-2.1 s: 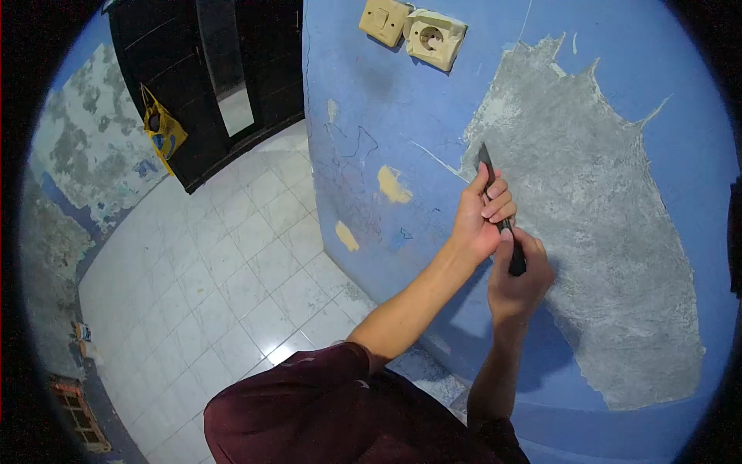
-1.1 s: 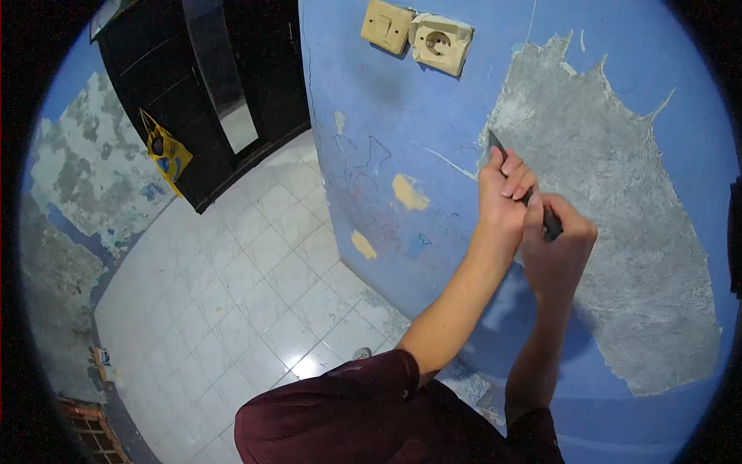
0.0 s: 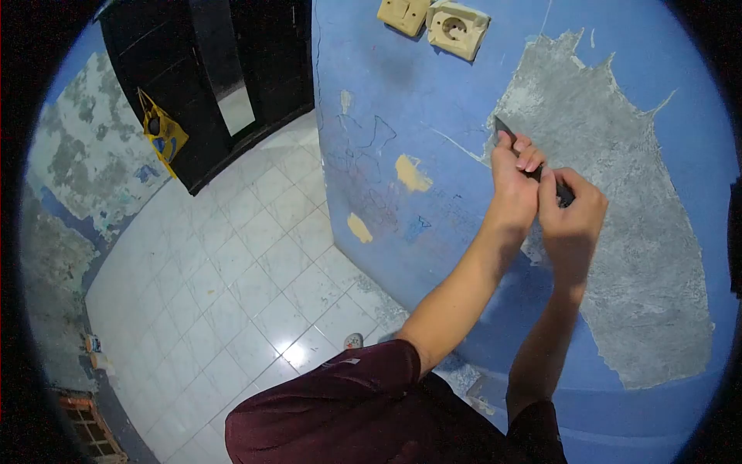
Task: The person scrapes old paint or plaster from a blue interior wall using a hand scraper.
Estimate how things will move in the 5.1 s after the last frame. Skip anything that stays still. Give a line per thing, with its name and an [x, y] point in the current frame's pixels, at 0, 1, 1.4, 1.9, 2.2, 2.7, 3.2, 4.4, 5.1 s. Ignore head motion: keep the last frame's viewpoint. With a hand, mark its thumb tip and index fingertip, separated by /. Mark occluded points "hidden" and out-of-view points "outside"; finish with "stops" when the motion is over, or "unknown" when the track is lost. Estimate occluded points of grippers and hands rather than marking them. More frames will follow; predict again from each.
metal scraper with black handle: [530, 162] [521, 167] [529, 177] [527, 176] [529, 176] [525, 183] [527, 190] [417, 290] [495, 241]
left hand: [502, 129]/[515, 140] [497, 130]/[507, 142] [502, 135]/[514, 145] [500, 139]/[511, 149] [500, 133]/[511, 145] [496, 143]/[511, 151] [493, 147]/[509, 156] [407, 272]/[413, 274] [506, 214]/[504, 230]
right hand: [554, 176]/[553, 185] [536, 172]/[537, 183] [539, 181]/[540, 193] [541, 191]/[542, 205] [547, 189]/[545, 201] [550, 196]/[544, 205] [544, 205]/[546, 208] [419, 423]/[417, 425] [426, 442]/[422, 437]

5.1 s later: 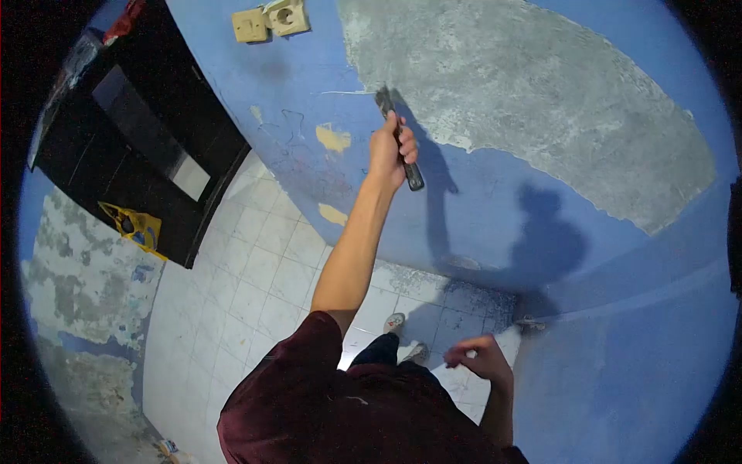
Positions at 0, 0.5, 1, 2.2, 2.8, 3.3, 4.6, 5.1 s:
metal scraper with black handle: [399, 139] [389, 129] hidden [384, 108] [390, 99] [401, 105] [378, 87] [364, 143]
left hand: [393, 114]/[402, 127] [382, 103]/[388, 117] unknown

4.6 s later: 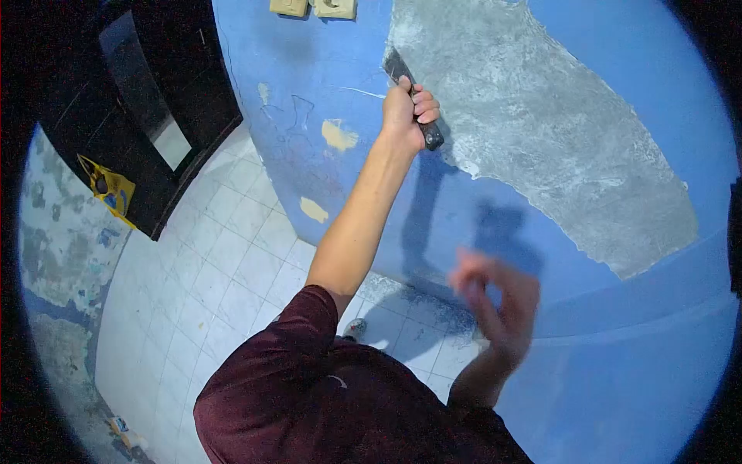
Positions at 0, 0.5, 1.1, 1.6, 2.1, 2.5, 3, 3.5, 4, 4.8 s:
metal scraper with black handle: [414, 100] [385, 152] [394, 231] [458, 190] [453, 179] [452, 184] [452, 178] [450, 182] stops
left hand: [403, 78]/[415, 89] [383, 135]/[393, 149] [383, 247]/[390, 239] [442, 198]/[451, 190] [441, 185]/[448, 180] [439, 190]/[447, 183] [434, 180]/[442, 177] [433, 188]/[442, 181] [435, 190]/[441, 184] [437, 193]/[442, 190]
right hand: [466, 292]/[460, 264] [412, 185]/[418, 169] [413, 211]/[403, 213] [477, 181]/[465, 181] [475, 180]/[464, 177] [474, 180]/[463, 178] [473, 180]/[461, 175] [472, 183]/[459, 178] stops

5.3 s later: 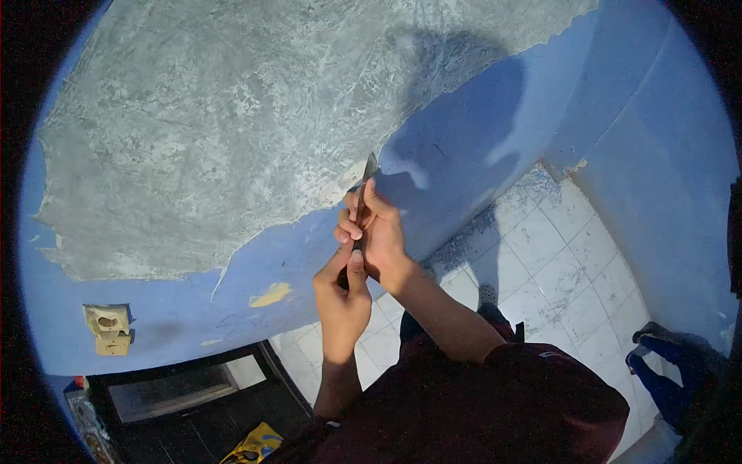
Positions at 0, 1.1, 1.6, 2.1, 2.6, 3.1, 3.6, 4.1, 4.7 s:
left hand: [357, 251]/[359, 235] [370, 259]/[371, 240] [365, 254]/[367, 240] [358, 251]/[367, 244] [353, 256]/[359, 240] [362, 253]/[369, 237] [355, 245]/[357, 237] [360, 260]/[359, 233] [365, 257]/[362, 233]
right hand: [375, 178]/[359, 208] [376, 175]/[366, 208] [374, 173]/[364, 206] [377, 172]/[361, 194] [374, 177]/[358, 203] [377, 173]/[363, 203] [384, 167]/[365, 190] [377, 176]/[362, 204] [379, 172]/[362, 199]

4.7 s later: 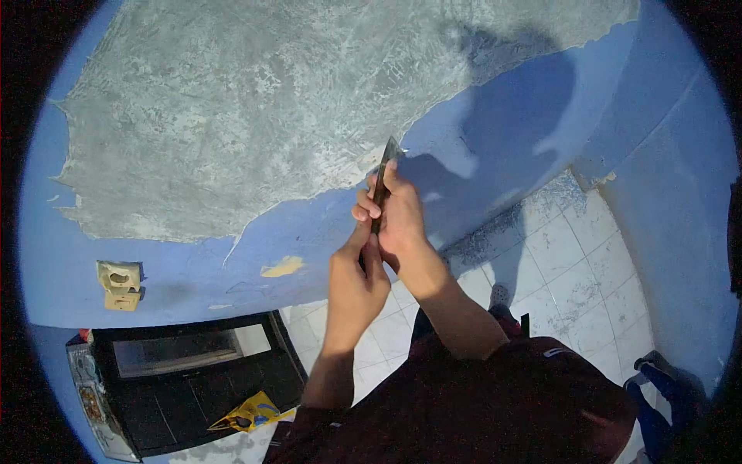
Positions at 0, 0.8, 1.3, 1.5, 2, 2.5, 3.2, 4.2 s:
metal scraper with black handle: [378, 203] [375, 207] [385, 199] [373, 202] [385, 226] [386, 217] [373, 211] [401, 208]
left hand: [374, 241]/[375, 217] [366, 240]/[374, 225] [375, 236]/[378, 216] [363, 239]/[365, 220] [306, 285]/[341, 256] [344, 296]/[356, 265] [316, 247]/[325, 239] [409, 355]/[411, 355]
right hand: [399, 158]/[379, 183] [396, 162]/[377, 185] [397, 157]/[380, 180] [396, 157]/[375, 178] [403, 160]/[385, 186] [402, 155]/[382, 178] [401, 152]/[383, 165] [407, 159]/[401, 185]

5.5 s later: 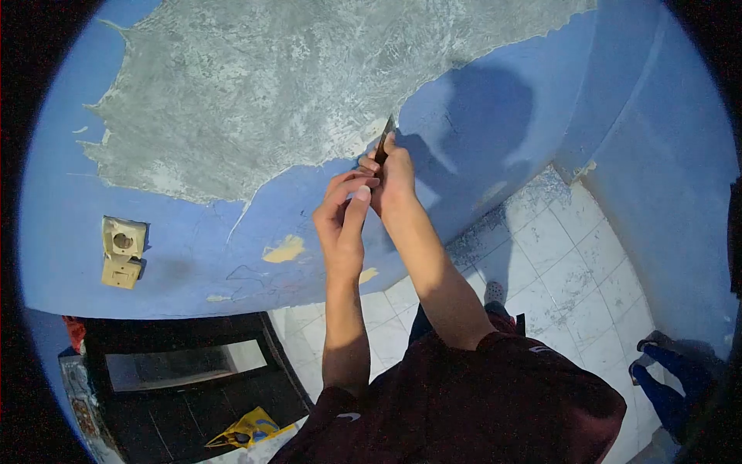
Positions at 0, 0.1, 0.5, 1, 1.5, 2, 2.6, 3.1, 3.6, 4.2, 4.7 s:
metal scraper with black handle: [373, 174] [374, 170] [373, 164] [376, 173] [405, 191] [483, 144] [470, 170] [447, 168] [449, 166] [446, 162] [442, 166]
left hand: [366, 191]/[373, 184] [367, 183]/[374, 178] [365, 173]/[367, 175] [367, 183]/[365, 180] [410, 212]/[410, 211] [464, 135]/[483, 126] [452, 154]/[463, 152] [431, 142]/[441, 139] [430, 139]/[443, 142] [434, 142]/[444, 142] [427, 143]/[439, 147]
right hand: [392, 132]/[380, 146] [393, 130]/[380, 144] [396, 126]/[376, 144] [393, 132]/[380, 145] [395, 141]/[394, 163] [448, 115]/[453, 128] [428, 136]/[429, 145] [416, 130]/[419, 141] [407, 125]/[409, 136] stops

